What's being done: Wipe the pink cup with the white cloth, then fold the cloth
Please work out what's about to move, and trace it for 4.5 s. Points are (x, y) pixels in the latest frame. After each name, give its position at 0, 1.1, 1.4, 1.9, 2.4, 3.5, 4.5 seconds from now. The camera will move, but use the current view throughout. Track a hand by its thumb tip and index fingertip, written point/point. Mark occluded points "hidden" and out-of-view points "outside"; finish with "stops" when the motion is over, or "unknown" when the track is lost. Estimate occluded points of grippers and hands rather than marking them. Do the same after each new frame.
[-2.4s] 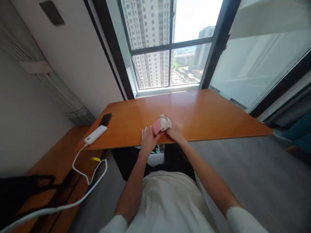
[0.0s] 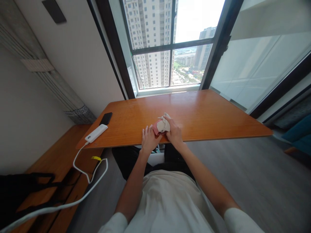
white cloth: (163, 124) (156, 127) (157, 125) (164, 125) (161, 125) (164, 125) (149, 157)
right hand: (168, 130)/(163, 117) (158, 129)/(151, 123) (162, 128)/(154, 119) (167, 129)/(164, 116) (165, 130)/(162, 116) (165, 129)/(164, 118) (150, 164)/(144, 150)

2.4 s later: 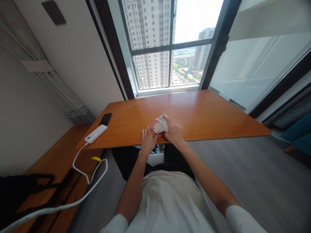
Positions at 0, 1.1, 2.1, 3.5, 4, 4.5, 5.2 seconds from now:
pink faceted cup: (156, 127) (157, 128) hidden (153, 150) (147, 147) (148, 147) (150, 147)
white cloth: (161, 125) (164, 125) (148, 158) (164, 152) (149, 156) (150, 156) (154, 154)
right hand: (165, 130)/(162, 117) (165, 130)/(164, 118) (150, 164)/(144, 150) (160, 154)/(160, 141) (147, 161)/(142, 149) (149, 160)/(145, 148) (155, 155)/(150, 143)

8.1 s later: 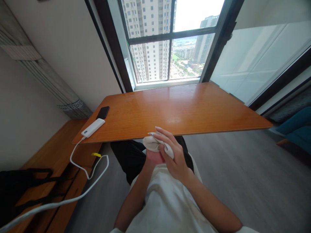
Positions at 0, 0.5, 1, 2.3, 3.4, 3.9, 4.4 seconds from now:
pink faceted cup: hidden hidden (150, 123) (155, 103) stops
white cloth: (156, 144) (160, 145) (160, 153) (173, 153) (162, 156) (161, 156) (164, 143)
right hand: (162, 146)/(155, 136) (161, 145)/(156, 132) (162, 152)/(157, 141) (174, 146)/(169, 142) (171, 158)/(162, 144) (169, 156)/(172, 153) (176, 135)/(179, 136)

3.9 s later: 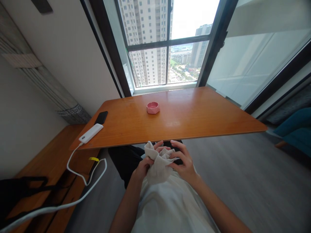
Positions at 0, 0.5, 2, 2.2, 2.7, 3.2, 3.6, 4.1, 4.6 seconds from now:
white cloth: (159, 162) (162, 148) (166, 119) (158, 107) (153, 123) stops
left hand: (153, 164)/(163, 145) (144, 137)/(141, 136) (146, 120)/(147, 121) (139, 116)/(142, 113) (137, 119)/(138, 127) (137, 130)/(137, 132) (137, 132)/(138, 134) (146, 122)/(145, 117) (141, 122)/(139, 117)
right hand: (167, 161)/(170, 159) (174, 140)/(177, 141) (174, 105)/(181, 105) (175, 102)/(174, 103) (168, 120)/(169, 121) (168, 128)/(167, 127) (170, 127)/(169, 128) (159, 122)/(161, 115) (162, 121)/(163, 115)

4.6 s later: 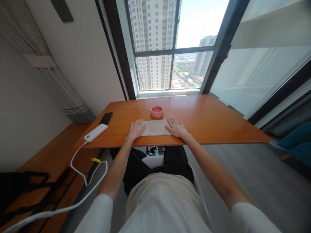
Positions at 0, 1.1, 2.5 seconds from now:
white cloth: (157, 128) (156, 130) (165, 126)
left hand: (144, 125)/(143, 120) (144, 144)/(143, 137) (159, 117)/(158, 116)
right hand: (165, 125)/(167, 119) (152, 148)/(146, 142) (175, 119)/(174, 116)

